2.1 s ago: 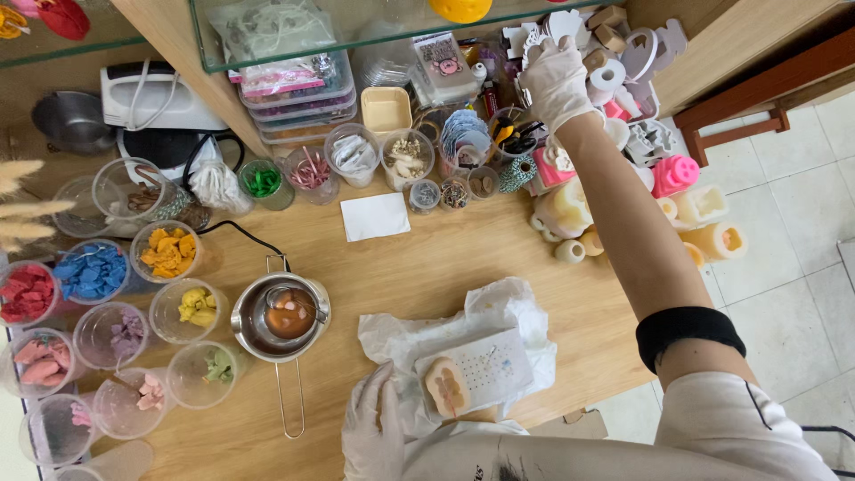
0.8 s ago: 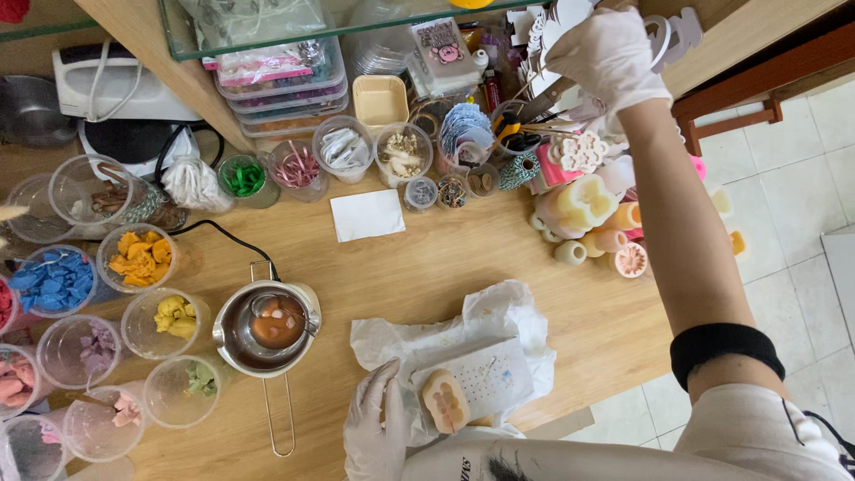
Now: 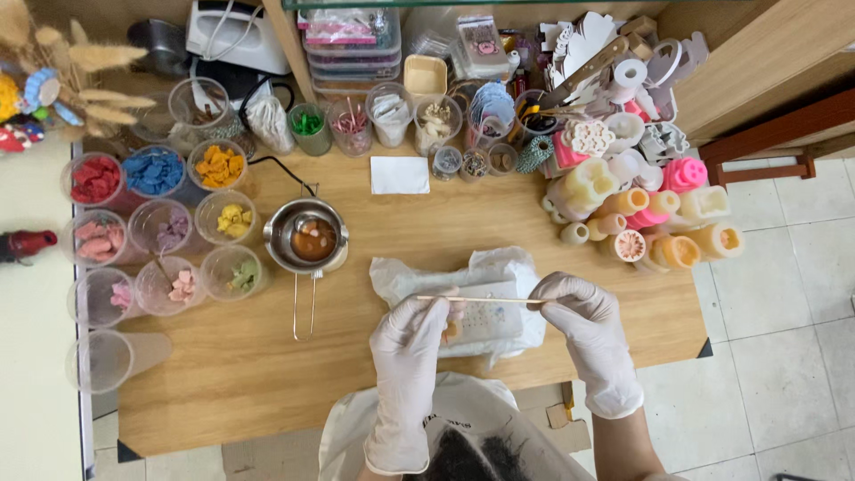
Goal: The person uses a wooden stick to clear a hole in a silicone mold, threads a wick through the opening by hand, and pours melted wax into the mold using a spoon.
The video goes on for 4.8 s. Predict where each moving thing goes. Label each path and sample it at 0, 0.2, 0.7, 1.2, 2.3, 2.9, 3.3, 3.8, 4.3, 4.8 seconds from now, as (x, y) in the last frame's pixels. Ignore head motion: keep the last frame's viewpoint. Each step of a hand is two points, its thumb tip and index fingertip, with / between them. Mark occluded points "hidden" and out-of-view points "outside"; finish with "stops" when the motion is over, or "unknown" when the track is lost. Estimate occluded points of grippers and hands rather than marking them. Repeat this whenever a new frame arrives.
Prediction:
translucent silicone mold: (452, 321) (447, 319) (437, 317) (426, 320) (405, 398) (405, 401) (405, 399) (408, 402) (410, 406) (411, 409)
thin wooden stick: (478, 299) (489, 324) (515, 298) (503, 321) (482, 445) (479, 447) (481, 433) (484, 432) (487, 441) (482, 475)
left hand: (443, 308)/(450, 295) (445, 311)/(450, 305) (428, 324)/(397, 292) (440, 342)/(408, 298) (380, 415)/(374, 367) (382, 415)/(374, 367) (378, 412)/(373, 366) (384, 414)/(374, 365) (393, 419)/(380, 370) (394, 424)/(381, 378)
right hand: (534, 313)/(534, 308) (503, 343)/(511, 297) (497, 296)/(481, 289) (474, 314)/(471, 306) (438, 443)/(448, 441) (439, 447)/(443, 443) (443, 434)/(450, 429) (440, 433)/(449, 428) (443, 438)/(452, 435) (434, 465)/(449, 463)

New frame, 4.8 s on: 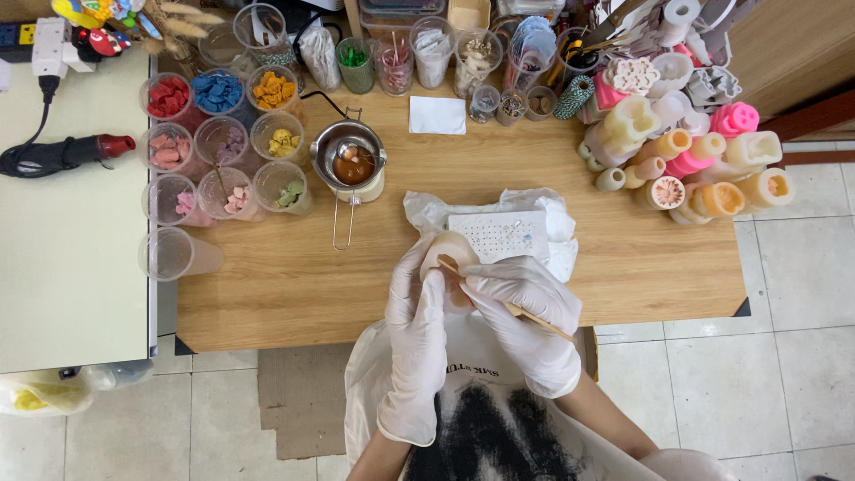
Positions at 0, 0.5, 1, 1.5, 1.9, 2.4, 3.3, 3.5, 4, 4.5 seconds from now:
translucent silicone mold: (450, 265) (449, 265) (477, 281) (469, 277) (453, 269) (455, 280) (446, 275) stops
thin wooden stick: (508, 302) (505, 305) (541, 290) (540, 291) (507, 272) (504, 291) (509, 294) stops
left hand: (434, 277)/(427, 244) (443, 280)/(430, 245) (485, 317)/(457, 276) (483, 308)/(449, 269) (450, 272)/(442, 247) (447, 271)/(447, 254) (425, 275)/(426, 246) stops
right hand: (466, 291)/(480, 285) (457, 294)/(471, 291) (518, 304)/(529, 295) (506, 299)/(525, 292) (475, 274)/(474, 259) (474, 289)/(474, 273) (481, 296)/(483, 280) (482, 297)/(484, 277) (484, 294)/(488, 281) (482, 289)/(487, 281)

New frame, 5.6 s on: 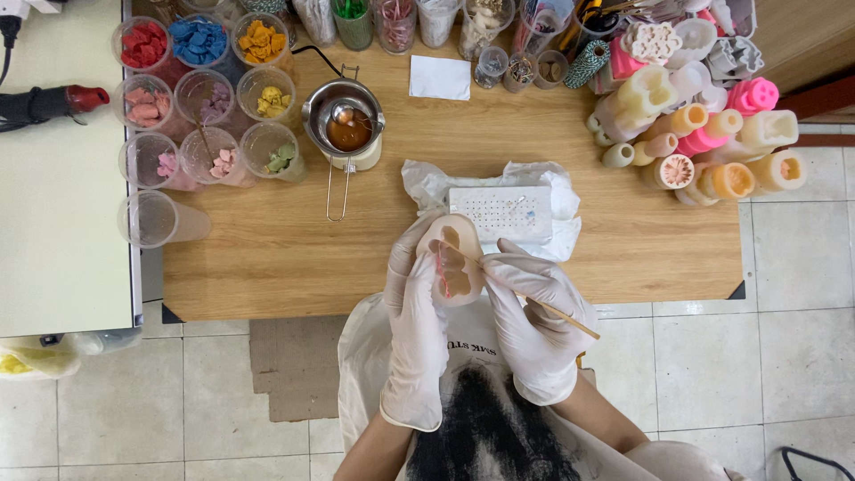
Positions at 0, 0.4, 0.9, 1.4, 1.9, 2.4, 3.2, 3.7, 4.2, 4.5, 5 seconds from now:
thin wooden stick: (521, 290) (519, 294) (517, 296) (514, 304) (516, 313) (519, 318) (518, 320) (515, 310) (518, 307) (508, 317) (495, 316)
left hand: (426, 255)/(432, 223) (425, 256)/(431, 224) (426, 259)/(431, 226) (429, 263)/(439, 231) (448, 256)/(444, 227) (445, 255)/(445, 228) (441, 256)/(442, 228) (440, 256)/(442, 230) (445, 258)/(448, 234) (445, 261)/(449, 235) (411, 260)/(435, 235)
right hand: (489, 275)/(497, 274) (485, 275)/(494, 275) (483, 277)/(494, 277) (475, 284)/(484, 281) (483, 296)/(489, 286) (490, 302)/(500, 301) (487, 304)/(497, 301) (484, 294)/(489, 291) (484, 286)/(493, 286) (472, 299)/(483, 292) (463, 300)/(469, 286)

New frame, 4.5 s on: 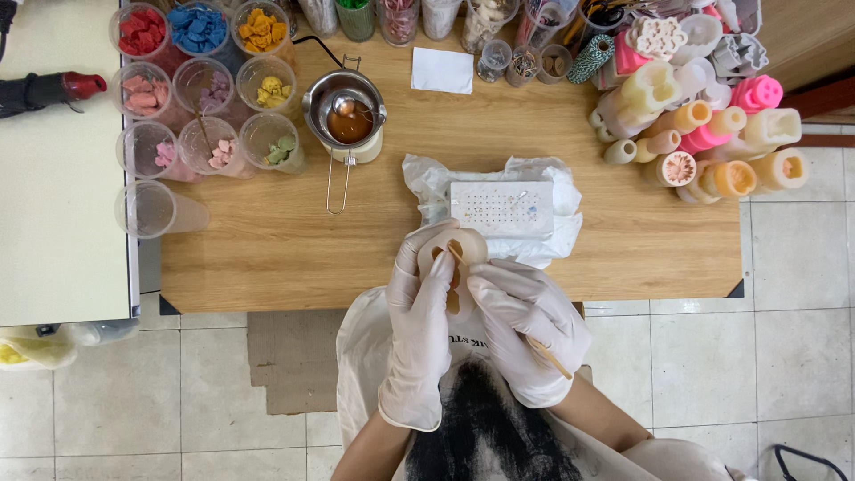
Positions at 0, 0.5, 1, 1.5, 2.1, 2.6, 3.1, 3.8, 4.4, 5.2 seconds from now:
translucent silicone mold: (454, 267) (453, 266) (453, 266) (466, 247) (464, 246) (452, 224) (468, 215) stops
thin wooden stick: (510, 314) (497, 313) (505, 312) (536, 249) (529, 243) (534, 195) (517, 194) stops
left hand: (446, 257)/(451, 231) (412, 256)/(436, 232) (440, 265)/(441, 237) (461, 264)/(438, 215) (433, 239)/(429, 208) (431, 225)/(422, 208) (458, 211)/(447, 205) (442, 212)/(439, 211) (447, 208)/(446, 205) (444, 216)/(443, 210)
right hand: (474, 296)/(485, 289) (464, 297)/(471, 283) (465, 293)/(475, 287) (504, 249)/(514, 231) (512, 246)/(512, 238) (522, 194)/(533, 210) (512, 216)/(526, 215) (453, 246)/(471, 185) (460, 231)/(475, 188) (473, 219)/(472, 203)

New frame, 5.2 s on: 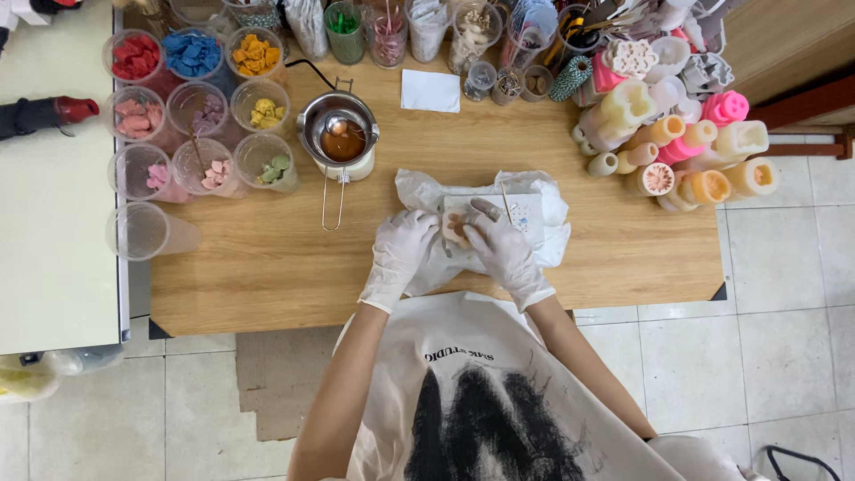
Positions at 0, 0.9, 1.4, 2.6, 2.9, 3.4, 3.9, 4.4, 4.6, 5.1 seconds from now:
left hand: (436, 229)/(435, 223) (439, 224)/(434, 222) (438, 237)/(434, 221) (447, 238)/(450, 217) (442, 231)/(441, 234) (447, 229)/(448, 234) (452, 238)/(426, 222) (458, 245)/(438, 211) (472, 252)/(444, 212) (479, 253)/(449, 208)
right hand: (465, 231)/(464, 215) (461, 226)/(465, 221) (457, 230)/(471, 228) (463, 238)/(466, 225) (463, 237)/(468, 229) (468, 237)/(476, 233) (496, 226)/(491, 219) (469, 238)/(471, 225) (467, 234)/(474, 223) (479, 238)/(480, 232)

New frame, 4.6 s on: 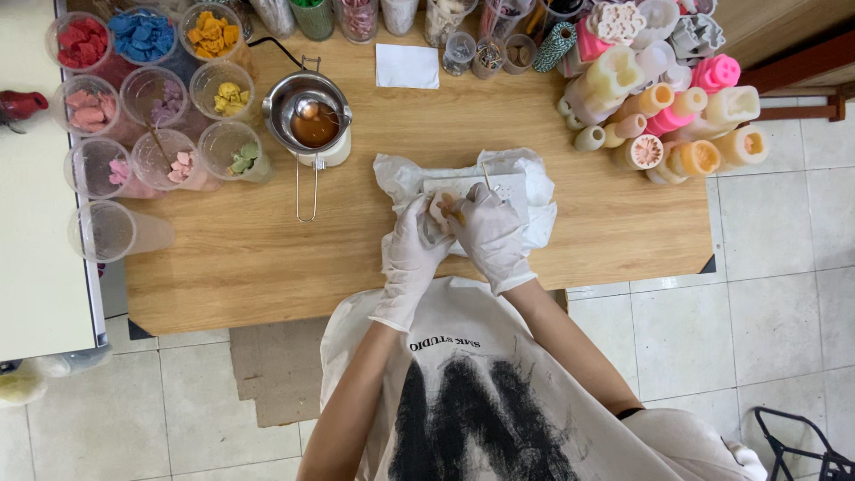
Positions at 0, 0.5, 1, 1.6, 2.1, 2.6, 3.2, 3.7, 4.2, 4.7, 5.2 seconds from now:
translucent silicone mold: (445, 211) (449, 211) (450, 216) (453, 214) (457, 213) (454, 218) (467, 211) (460, 219) stops
thin wooden stick: (488, 183) (488, 183) (488, 183) (488, 183) (488, 183) (487, 194) (440, 60) (425, 36) (372, 81) stops
candle wick with metal tab: (474, 206) (469, 208) (468, 213) (473, 216) (514, 207) (500, 218) hidden hidden hidden hidden hidden
metal spoon: (311, 114) (311, 114) (311, 114) (311, 114) (311, 114) (311, 114) (311, 114) (311, 114) (311, 114) (300, 114) (277, 125)
left hand: (455, 236)/(424, 196) (462, 237)/(428, 193) (462, 240)/(441, 199) (457, 249)/(437, 205) (462, 253)/(452, 223) (470, 248)/(431, 194) (471, 250)/(452, 187) (446, 261)/(414, 211) (400, 277)/(372, 238) (338, 284)/(305, 258) (336, 277)/(305, 251)
right hand: (449, 218)/(455, 206) (461, 222)/(462, 215) (464, 227)/(467, 221) (465, 229)/(467, 225) (499, 214)/(509, 207) (489, 227)/(500, 222) (447, 105)/(453, 113) (427, 100)/(442, 106) (382, 142)/(398, 110) (320, 97)/(324, 91) (304, 115)/(296, 104)

